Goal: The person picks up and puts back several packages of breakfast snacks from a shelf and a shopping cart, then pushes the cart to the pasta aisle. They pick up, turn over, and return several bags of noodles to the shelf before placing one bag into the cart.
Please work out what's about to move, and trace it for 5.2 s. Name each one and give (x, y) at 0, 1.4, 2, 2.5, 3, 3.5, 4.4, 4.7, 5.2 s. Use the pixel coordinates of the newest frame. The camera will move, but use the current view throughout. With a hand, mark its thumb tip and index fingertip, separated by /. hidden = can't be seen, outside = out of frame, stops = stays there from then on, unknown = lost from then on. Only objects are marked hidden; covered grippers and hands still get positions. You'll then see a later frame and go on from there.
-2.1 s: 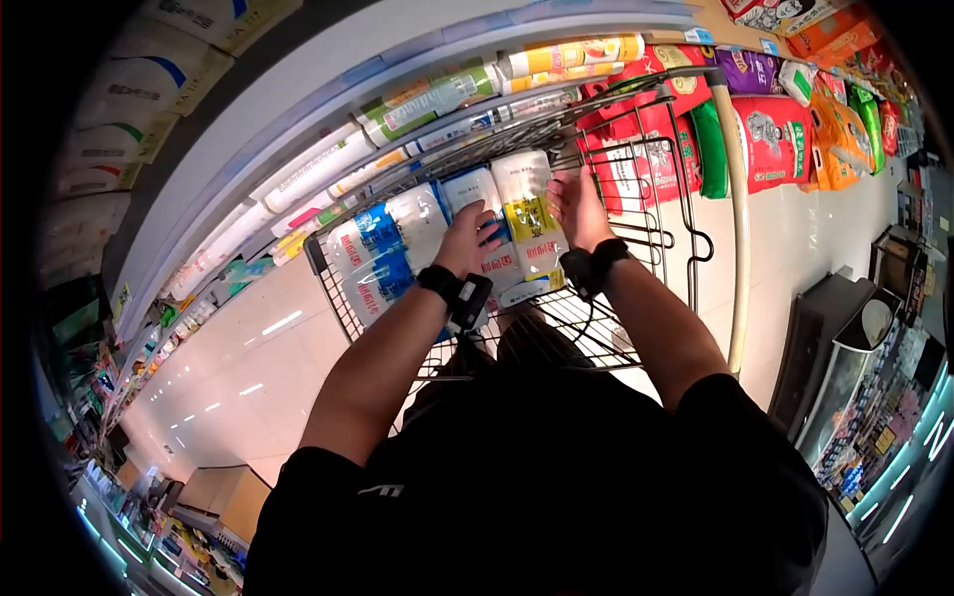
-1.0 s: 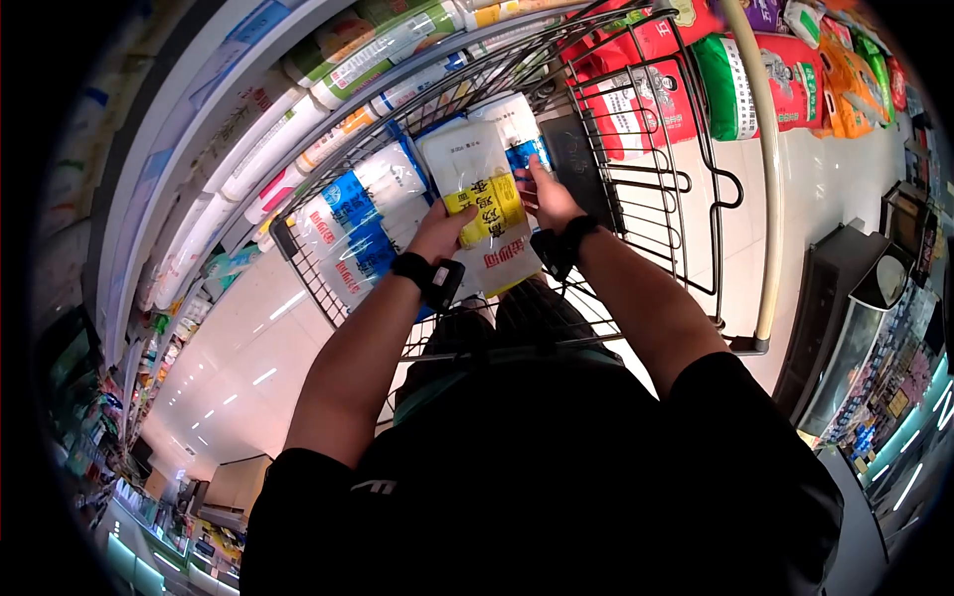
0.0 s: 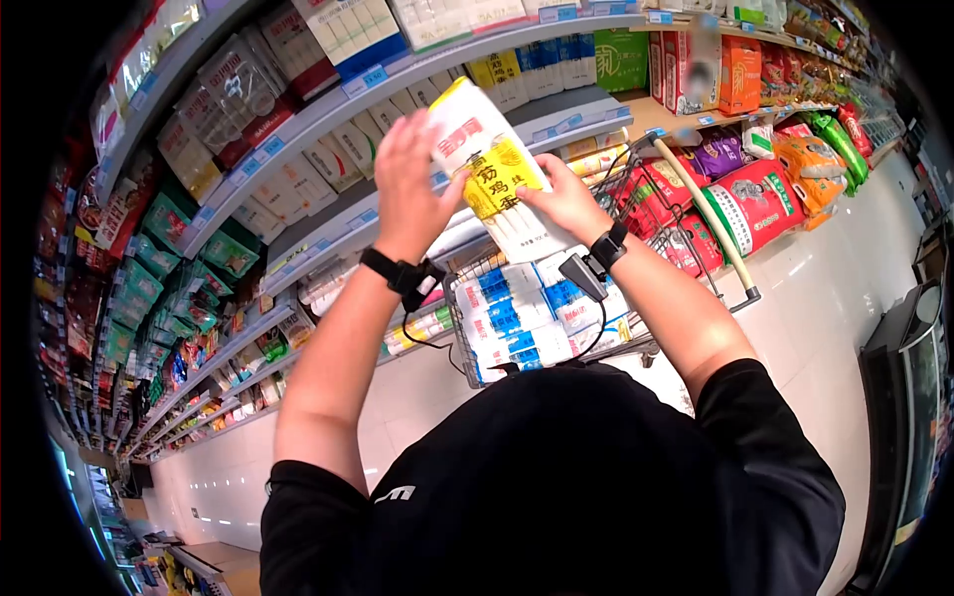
white noodle bag with yellow band: (495, 171) (542, 112) (513, 85) hidden hidden hidden hidden hidden hidden
white noodle bag with blue band: (516, 353) (516, 353) (516, 353) (516, 353) (516, 353) (516, 353) (516, 347) (507, 342) (489, 258)
left hand: (460, 165)/(439, 121) (517, 125)/(505, 101) (502, 90)/(494, 93) unknown
right hand: (518, 187)/(523, 164) (553, 106)/(548, 94) (520, 78)/(522, 71) unknown

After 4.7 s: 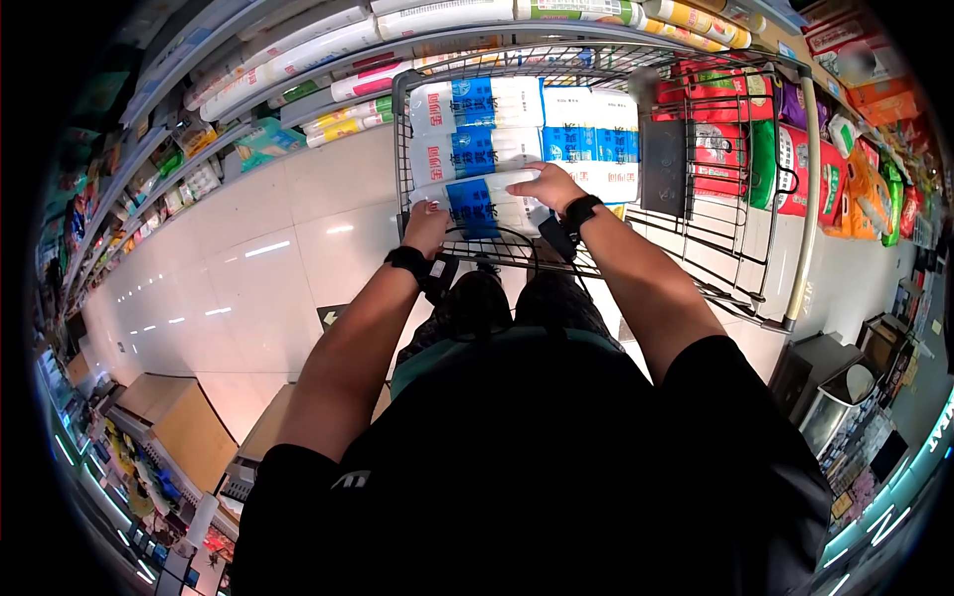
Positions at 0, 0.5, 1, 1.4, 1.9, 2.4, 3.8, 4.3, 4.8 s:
white noodle bag with blue band: (473, 203) (528, 135) (858, 254) (891, 365) (870, 124) (828, 6) hidden hidden hidden
left hand: (447, 208)/(442, 201) (487, 150)/(506, 160) (876, 216)/(859, 125) (885, 409)/(920, 329) (852, 126)/(837, 91) outside unknown
right hand: (509, 187)/(520, 169) (597, 122)/(615, 88) (828, 351)/(832, 282) (873, 336)/(883, 273) (887, 135)/(872, 107) unknown

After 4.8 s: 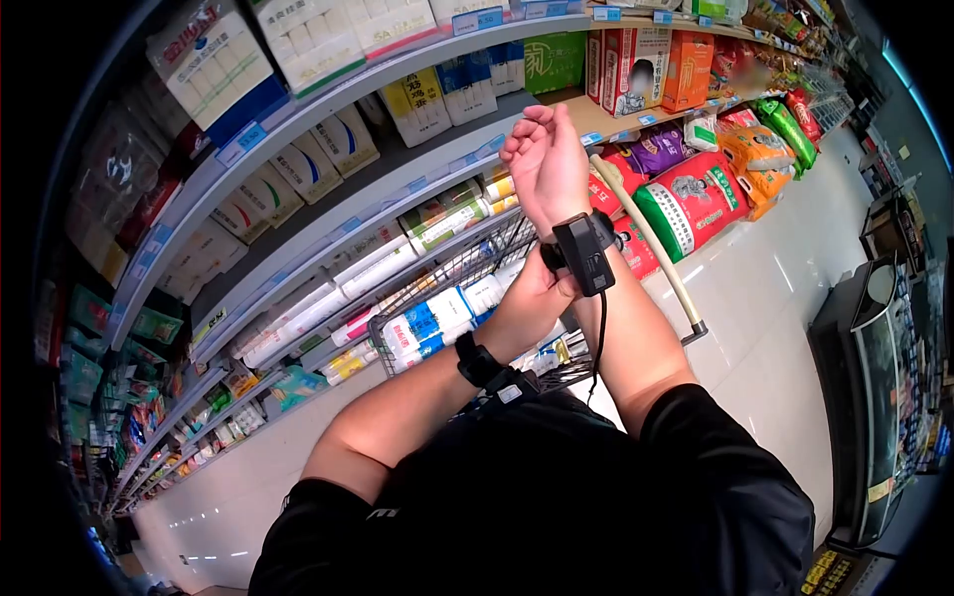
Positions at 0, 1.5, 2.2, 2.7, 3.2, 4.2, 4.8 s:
left hand: (580, 267)/(582, 232) (536, 287)/(635, 227) (485, 273)/(589, 240) (503, 281)/(562, 249) (519, 270)/(521, 273) (523, 253)/(507, 254) (451, 245)/(476, 251)
right hand: (564, 105)/(531, 108) (499, 59)/(471, 78) (494, 67)/(464, 86) (536, 82)/(496, 96) (567, 95)/(527, 99) (567, 105)/(530, 112) (538, 178)/(504, 188)

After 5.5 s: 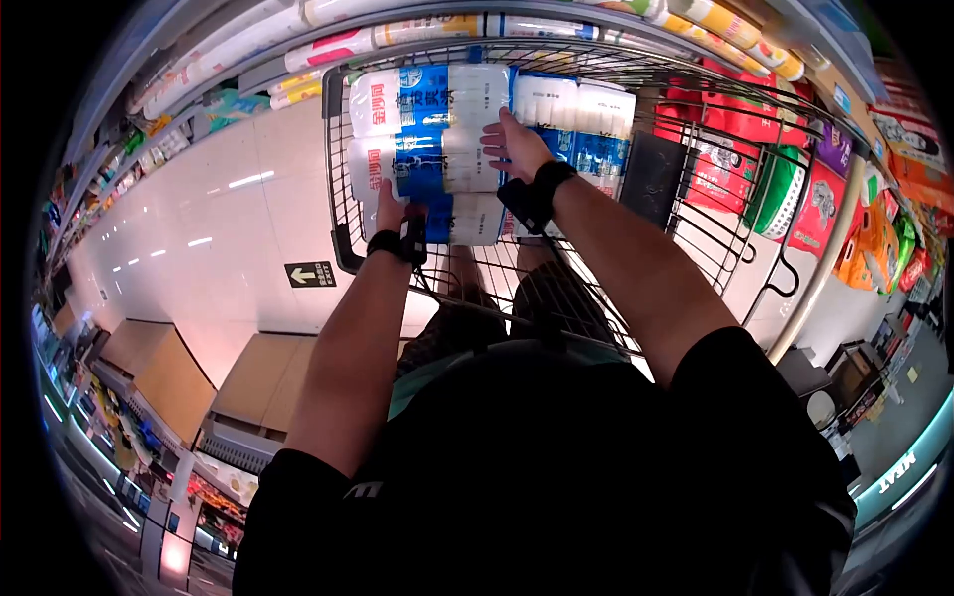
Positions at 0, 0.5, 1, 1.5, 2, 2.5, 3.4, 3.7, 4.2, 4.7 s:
white noodle bag with blue band: (425, 161) (426, 162) (429, 148) (458, 143) (668, 404) (883, 489) hidden hidden hidden hidden
left hand: (388, 174)/(407, 178) (406, 160)/(415, 164) (414, 153)/(406, 150) (444, 139)/(439, 121) (760, 563)/(837, 337) (832, 544)/(896, 465) unknown
right hand: (501, 106)/(481, 129) (498, 116)/(481, 138) (509, 131)/(500, 138) (560, 190)/(552, 179) (692, 449)/(706, 356) (889, 512)/(907, 451) unknown

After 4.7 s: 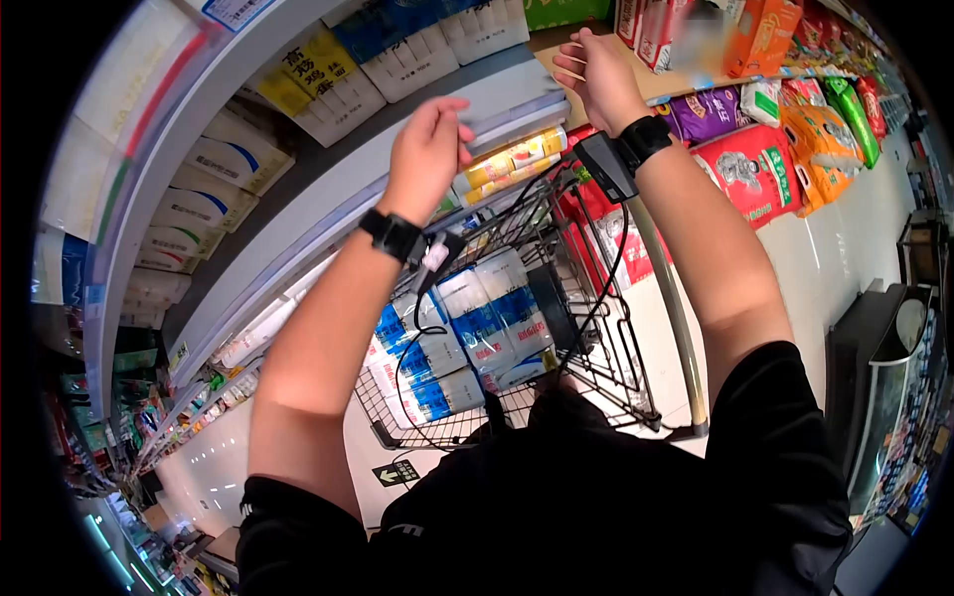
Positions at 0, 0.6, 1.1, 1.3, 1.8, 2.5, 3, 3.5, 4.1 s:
white noodle bag with blue band: (394, 326) (394, 326) (394, 326) (394, 326) (394, 326) (394, 326) (392, 324) (372, 354) (359, 250)
left hand: (453, 112)/(467, 105) (314, 425)/(323, 418) (296, 450)/(300, 443) (295, 451)/(299, 444) (334, 452)/(336, 443) (372, 359)/(383, 355) (387, 328)/(402, 334) (375, 361)/(371, 357) (350, 285)/(322, 244)
right hand: (585, 30)/(571, 34) (852, 367)/(828, 340) (878, 509)/(875, 490) unknown

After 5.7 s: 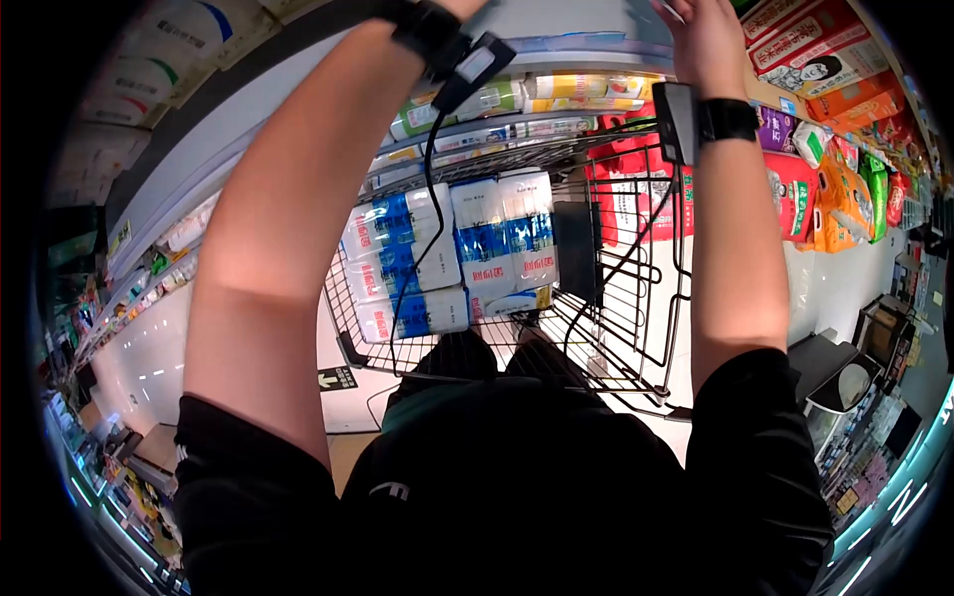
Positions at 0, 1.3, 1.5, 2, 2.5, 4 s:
white noodle bag with blue band: (413, 314) (416, 318) (417, 319) (422, 332) (456, 511) (743, 10)
left hand: outside (386, 310)/(376, 312) (383, 317)/(376, 313) (386, 354)/(390, 339) (384, 470)/(177, 501) outside
right hand: outside (455, 291)/(463, 292) (460, 289)/(467, 283) (460, 313)/(448, 276) (485, 423)/(474, 343) outside

